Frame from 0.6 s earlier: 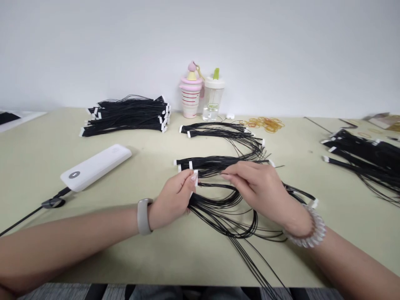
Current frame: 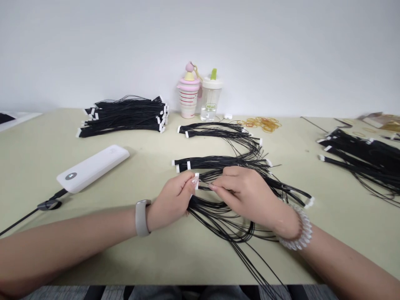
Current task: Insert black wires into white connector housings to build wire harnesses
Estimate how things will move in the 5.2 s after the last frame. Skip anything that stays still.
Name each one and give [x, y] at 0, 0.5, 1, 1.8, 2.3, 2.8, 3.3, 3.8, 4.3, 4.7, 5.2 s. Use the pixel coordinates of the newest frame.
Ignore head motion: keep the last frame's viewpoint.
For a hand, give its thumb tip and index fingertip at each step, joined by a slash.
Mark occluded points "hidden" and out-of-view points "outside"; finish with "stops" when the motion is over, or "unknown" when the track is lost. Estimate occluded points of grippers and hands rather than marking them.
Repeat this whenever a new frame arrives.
black wire harness with white connectors: [222, 213] [222, 214] [222, 214] [223, 215] [223, 215] [222, 215] [221, 214] [220, 209] [220, 204] [221, 212] [221, 212]
left hand: [197, 177]/[191, 193] [198, 179]/[192, 194] [199, 179]/[192, 193] [199, 179]/[193, 194] [198, 179]/[193, 195] [198, 180]/[191, 195] [193, 172]/[188, 189] [187, 170]/[188, 187] [187, 168]/[187, 186] [188, 172]/[188, 187] [190, 171]/[189, 187]
right hand: [218, 187]/[222, 196] [216, 184]/[219, 194] [217, 185]/[217, 192] [218, 184]/[218, 190] [219, 186]/[218, 192] [215, 189]/[216, 194] [219, 186]/[231, 172] [225, 201]/[244, 211] unknown

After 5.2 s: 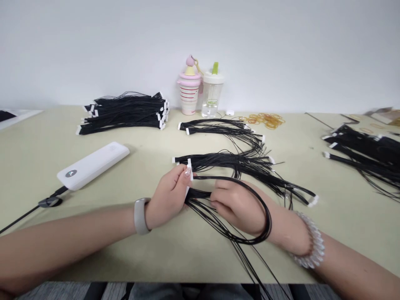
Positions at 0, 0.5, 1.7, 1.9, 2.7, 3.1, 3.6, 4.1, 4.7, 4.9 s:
black wire harness with white connectors: [221, 210] [222, 206] [219, 213] [219, 213] [222, 219] [221, 206] [221, 206] [222, 210] [222, 204] [221, 205]
left hand: [189, 169]/[188, 185] [189, 168]/[187, 186] [192, 171]/[190, 190] [195, 173]/[191, 191] [199, 176]/[190, 193] [186, 165]/[185, 183] [188, 165]/[185, 183] stops
right hand: [217, 199]/[223, 208] [292, 131]/[289, 120] [222, 185]/[215, 184] [220, 185]/[216, 187] [214, 187]/[227, 183] [232, 190]/[260, 192] [214, 205]/[223, 215] [207, 201]/[212, 209] [276, 130]/[274, 117] [240, 155]/[236, 149]

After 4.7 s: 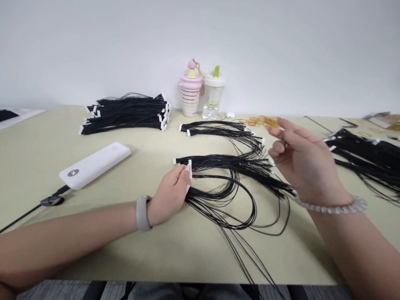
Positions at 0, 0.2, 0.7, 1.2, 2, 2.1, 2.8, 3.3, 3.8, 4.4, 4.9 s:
black wire harness with white connectors: [222, 204] [221, 205] [221, 209] [221, 209] [221, 214] [221, 214] [221, 194] [218, 202] [219, 210] [220, 212] [220, 204]
left hand: [190, 167]/[187, 184] [191, 168]/[187, 184] [193, 171]/[188, 188] [194, 172]/[189, 188] [197, 176]/[190, 192] [198, 176]/[190, 191] [185, 163]/[186, 180] [184, 165]/[184, 182] [188, 168]/[187, 184] stops
right hand: [276, 132]/[273, 120] [241, 156]/[236, 150] [218, 178]/[217, 182] [219, 179]/[219, 183] [211, 181]/[212, 186] [213, 181]/[213, 185] [234, 173]/[254, 173] [214, 201]/[227, 213] [202, 202]/[213, 217] [211, 203]/[211, 213] [280, 132]/[277, 126]

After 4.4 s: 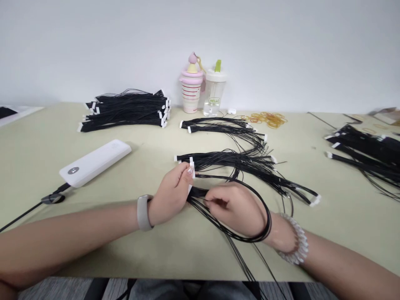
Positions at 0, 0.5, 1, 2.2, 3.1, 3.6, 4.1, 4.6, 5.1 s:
black wire harness with white connectors: [223, 210] [223, 203] [222, 205] [221, 208] [224, 197] [223, 207] [225, 199] [223, 200] [223, 205]
right hand: [213, 202]/[214, 211] [285, 128]/[282, 122] [223, 174]/[222, 178] [218, 179]/[217, 183] [234, 178]/[257, 175] [205, 201]/[208, 208] [235, 188]/[237, 197] [272, 137]/[272, 122] [223, 173]/[223, 180]

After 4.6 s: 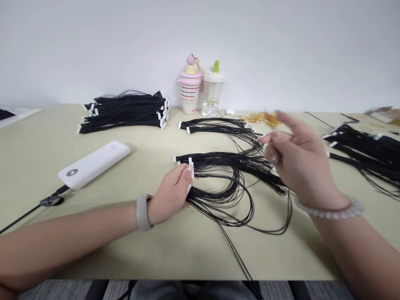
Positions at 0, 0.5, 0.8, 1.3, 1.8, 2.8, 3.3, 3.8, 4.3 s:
black wire harness with white connectors: [223, 200] [222, 204] [222, 205] [221, 205] [221, 205] [222, 205] [221, 206] [223, 208] [224, 209]
left hand: [192, 167]/[188, 184] [194, 169]/[190, 186] [195, 169]/[191, 186] [195, 170]/[190, 187] [195, 170]/[189, 187] [197, 170]/[189, 187] [196, 169]/[189, 186] [198, 171]/[190, 187] [199, 172]/[191, 188]
right hand: [270, 136]/[270, 122] [222, 173]/[222, 180] [220, 174]/[220, 181] [220, 173]/[221, 181] [219, 174]/[221, 180] [221, 175]/[223, 181] [220, 179]/[222, 184] [216, 178]/[219, 185] [215, 179]/[217, 185]

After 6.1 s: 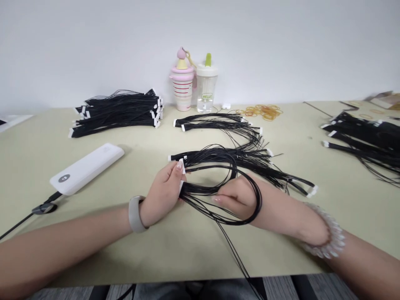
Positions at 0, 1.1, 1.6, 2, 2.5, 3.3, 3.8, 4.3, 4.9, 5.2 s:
black wire harness with white connectors: [219, 200] [218, 195] [219, 204] [216, 206] [215, 205] [219, 198] [217, 200] [218, 205] [218, 206] [218, 209]
left hand: [184, 163]/[179, 181] [184, 164]/[183, 181] [186, 167]/[182, 185] [187, 168]/[183, 186] [189, 169]/[185, 187] [183, 164]/[183, 181] [182, 163]/[179, 181] stops
right hand: [216, 199]/[238, 211] [243, 161]/[242, 165] [228, 162]/[225, 164] [214, 174]/[213, 178] [216, 177]/[212, 179] [227, 186]/[246, 176] [210, 201]/[225, 209] [202, 201]/[210, 208] [196, 205]/[204, 210] [197, 203]/[205, 210]

